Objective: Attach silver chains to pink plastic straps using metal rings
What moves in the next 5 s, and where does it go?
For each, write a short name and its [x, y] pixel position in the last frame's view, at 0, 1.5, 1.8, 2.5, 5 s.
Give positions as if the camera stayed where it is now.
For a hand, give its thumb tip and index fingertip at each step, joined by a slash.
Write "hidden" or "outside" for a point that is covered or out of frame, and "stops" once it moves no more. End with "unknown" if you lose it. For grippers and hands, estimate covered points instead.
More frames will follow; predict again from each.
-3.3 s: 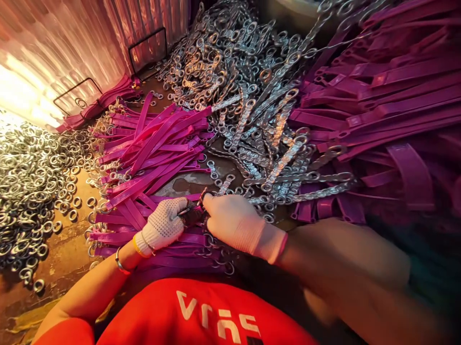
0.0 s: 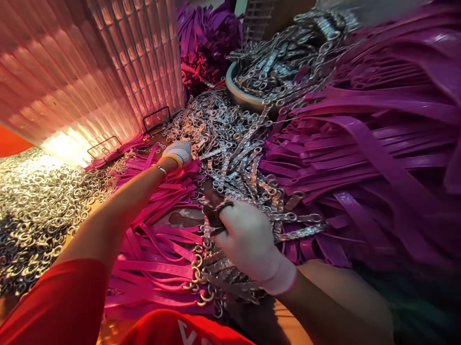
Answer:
pink plastic strap: [171, 178] [152, 228] [155, 248] hidden hidden
left hand: [197, 150]/[192, 157] [179, 263]/[181, 269] [107, 252]/[118, 246] [163, 247]/[181, 235] [189, 177]/[192, 176]
right hand: [224, 222]/[216, 225] [205, 264]/[201, 261] [211, 272]/[210, 270] [208, 161]/[206, 159] [205, 247]/[196, 245]

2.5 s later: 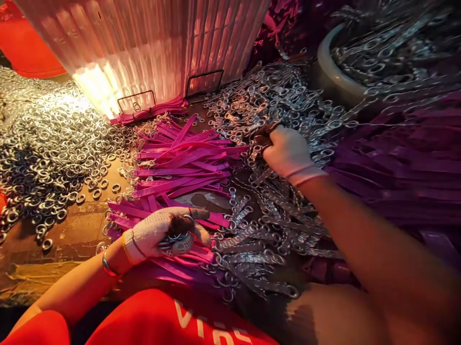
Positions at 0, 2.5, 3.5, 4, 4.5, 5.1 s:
handful of silver metal rings: [175, 240] hidden hidden hidden hidden [170, 226]
pink plastic strap: hidden hidden [194, 182] [188, 188] [192, 213] hidden
left hand: [195, 222]/[212, 215] [231, 155]/[233, 156] [227, 214]/[216, 223] [202, 223]/[197, 232] [161, 217]/[164, 221] [186, 198]/[197, 204]
right hand: [260, 142]/[257, 140] [237, 234]/[224, 229] [241, 229]/[229, 227] [224, 234]/[213, 221] [225, 248]/[219, 242] [235, 141]/[231, 141]

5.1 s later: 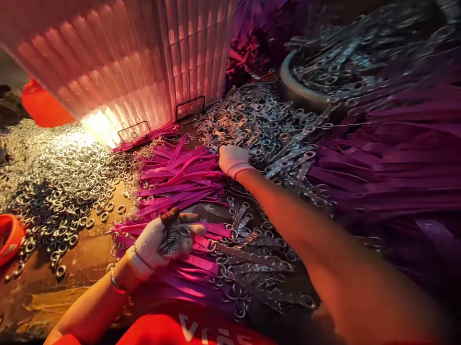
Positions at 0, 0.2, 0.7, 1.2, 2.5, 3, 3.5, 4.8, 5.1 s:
handful of silver metal rings: [171, 241] [168, 247] [175, 254] [182, 262] hidden [186, 242] hidden hidden [175, 251]
pink plastic strap: hidden hidden hidden hidden [155, 130] [192, 186] [198, 204] [177, 231] hidden
left hand: [183, 213]/[195, 218] [187, 224]/[194, 219] [189, 224]/[186, 208] [196, 233]/[196, 239] [209, 122]/[205, 127] [221, 213]/[213, 222] [210, 237]/[198, 250] unknown
right hand: [225, 156]/[223, 156] [227, 160]/[226, 157] [203, 246]/[183, 231] [206, 234]/[197, 218] [246, 223]/[229, 219] [243, 231]/[229, 226] [230, 242]/[218, 242] [252, 260]/[242, 259] [256, 192]/[255, 196]

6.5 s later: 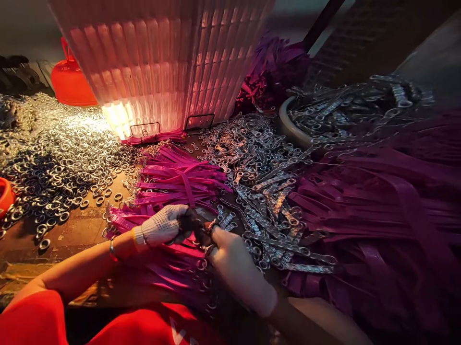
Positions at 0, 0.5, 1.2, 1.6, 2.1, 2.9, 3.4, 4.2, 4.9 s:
handful of silver metal rings: hidden hidden hidden hidden hidden [159, 235] [161, 244] [172, 250] hidden
pink plastic strap: [188, 188] [179, 177] [174, 202] [173, 204] [168, 220] hidden hidden hidden hidden
left hand: [195, 222]/[194, 228] [193, 204]/[198, 205] [195, 239]/[197, 244] [192, 243]/[189, 252] [135, 209]/[139, 201] [168, 203]/[186, 217] [178, 229]/[184, 221] [191, 232]/[202, 218] [190, 228]/[204, 215]
right hand: [208, 241]/[204, 245] [226, 230]/[212, 223] [218, 243]/[204, 236] [209, 251]/[204, 244] [225, 254]/[223, 252] [259, 188]/[260, 199] [252, 213]/[242, 208] [227, 200]/[223, 198] [206, 223]/[206, 212]

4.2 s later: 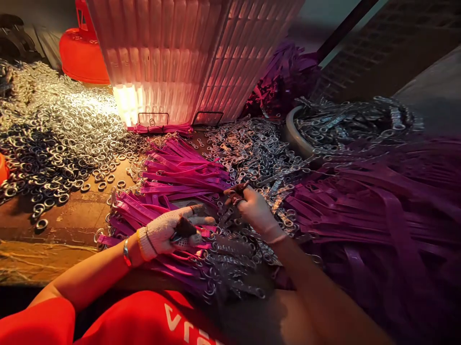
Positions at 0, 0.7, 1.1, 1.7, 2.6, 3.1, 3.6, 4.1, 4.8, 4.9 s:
handful of silver metal rings: [179, 239] hidden hidden hidden hidden hidden hidden hidden [156, 217] [186, 223]
pink plastic strap: hidden hidden hidden hidden hidden [206, 179] [187, 187] [190, 190] hidden hidden
left hand: [200, 222]/[209, 210] [198, 219]/[211, 207] [212, 216]/[214, 217] [217, 231]/[212, 231] [239, 154]/[233, 153] [238, 202]/[220, 210] unknown
right hand: [230, 196]/[225, 194] [215, 215]/[214, 205] [221, 226]/[208, 208] [227, 239]/[217, 234] [257, 207]/[244, 198] [238, 223]/[227, 217] [232, 228]/[220, 220] [224, 234]/[216, 228] [258, 233]/[249, 231] [245, 237]/[238, 233]

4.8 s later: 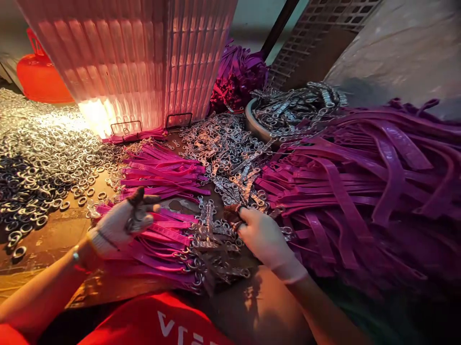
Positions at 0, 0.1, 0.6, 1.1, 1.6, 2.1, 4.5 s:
handful of silver metal rings: [134, 222] [164, 223] [173, 236] [172, 231] [172, 227] hidden hidden
left hand: [150, 193]/[159, 204] [168, 191]/[179, 205] [191, 226]/[195, 224] unknown
right hand: [233, 220]/[225, 220] [223, 226]/[218, 224] [225, 232]/[209, 222] [208, 239]/[194, 233] [197, 233]/[194, 237] [224, 209]/[213, 210] [215, 198]/[213, 197]

